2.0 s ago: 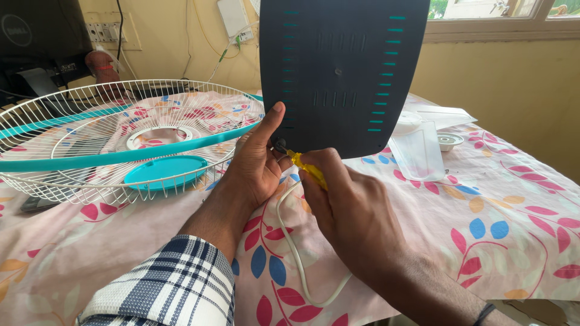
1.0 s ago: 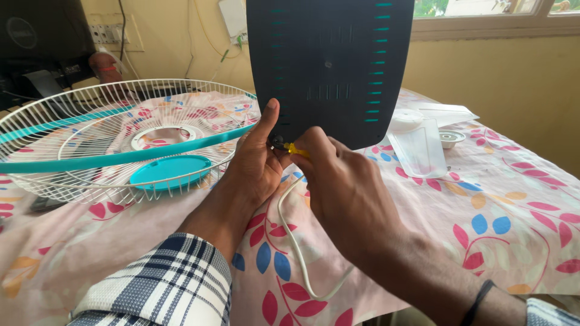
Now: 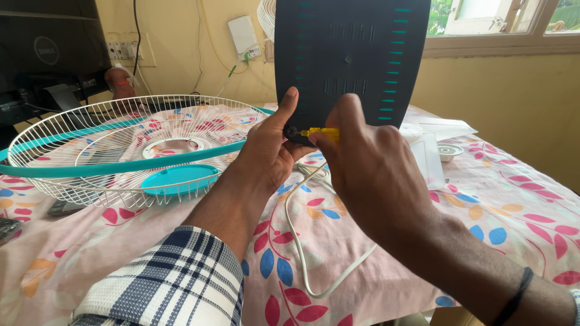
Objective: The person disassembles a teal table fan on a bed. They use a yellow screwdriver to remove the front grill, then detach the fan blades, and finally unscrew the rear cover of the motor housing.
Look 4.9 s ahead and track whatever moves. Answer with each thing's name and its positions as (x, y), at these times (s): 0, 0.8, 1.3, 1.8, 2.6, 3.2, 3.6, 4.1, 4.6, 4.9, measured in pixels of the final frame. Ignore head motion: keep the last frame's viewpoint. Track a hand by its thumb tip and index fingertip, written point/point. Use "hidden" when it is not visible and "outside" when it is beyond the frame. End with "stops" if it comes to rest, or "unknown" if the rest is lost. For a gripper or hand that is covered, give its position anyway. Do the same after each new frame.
table fan body with dark base: (349, 59) (350, 64) (351, 66) (349, 68) (347, 69) stops
yellow screwdriver: (315, 134) (326, 130) (312, 141) (321, 139) (321, 146) (323, 149) (322, 146) (328, 152) stops
left hand: (289, 92)/(300, 113) (289, 96)/(301, 115) (292, 96)/(303, 117) (291, 99)/(302, 115) (291, 101)/(303, 115) stops
right hand: (314, 137)/(338, 128) (319, 136)/(335, 121) (331, 158)/(323, 134) (316, 139)/(334, 138) (326, 144)/(340, 142) (321, 150)/(335, 137) (327, 151)/(342, 130) (335, 161)/(341, 143) (332, 157)/(342, 148) (331, 147)/(349, 134)

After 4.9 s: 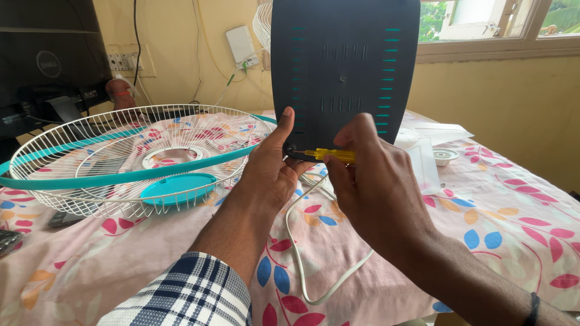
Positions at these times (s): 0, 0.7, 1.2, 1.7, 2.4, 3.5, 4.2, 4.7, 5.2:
yellow screwdriver: (326, 155) (324, 158) (325, 158) (314, 155) (325, 157) (315, 177) (317, 163) (320, 165) (313, 161)
right hand: (330, 154)/(347, 140) (327, 171)/(326, 149) (328, 161)/(344, 151) (323, 160)/(324, 155) (330, 161)/(336, 151) (313, 192)/(312, 171) (317, 169)/(322, 158) (322, 176)/(326, 156) (316, 171)/(327, 164)

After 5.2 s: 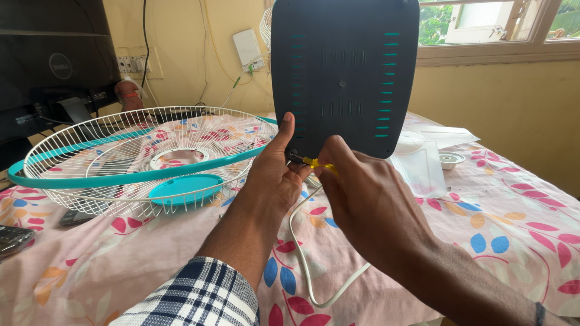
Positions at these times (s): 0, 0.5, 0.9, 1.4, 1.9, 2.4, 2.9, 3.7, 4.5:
table fan body with dark base: (343, 84) (343, 84) (344, 86) (343, 85) (344, 85) (340, 85) (342, 82) (338, 49) (340, 52)
yellow screwdriver: (316, 164) (332, 172) (328, 164) (329, 166) (330, 163) (327, 161) (330, 163) (337, 139) (332, 134)
left hand: (287, 119)/(298, 130) (288, 117)/(300, 126) (287, 118)/(299, 129) (288, 118)/(299, 131) (288, 119)/(297, 134) (287, 120)/(295, 134) (285, 113)/(296, 123) (279, 93)/(289, 100) (278, 98)/(292, 108)
right hand: (320, 174)/(330, 167) (335, 180)/(322, 171) (335, 171)/(332, 158) (336, 174)/(326, 158) (325, 163)/(323, 154) (331, 168)/(329, 157) (332, 161)/(342, 162) (355, 144)/(352, 137) (347, 139)/(343, 135)

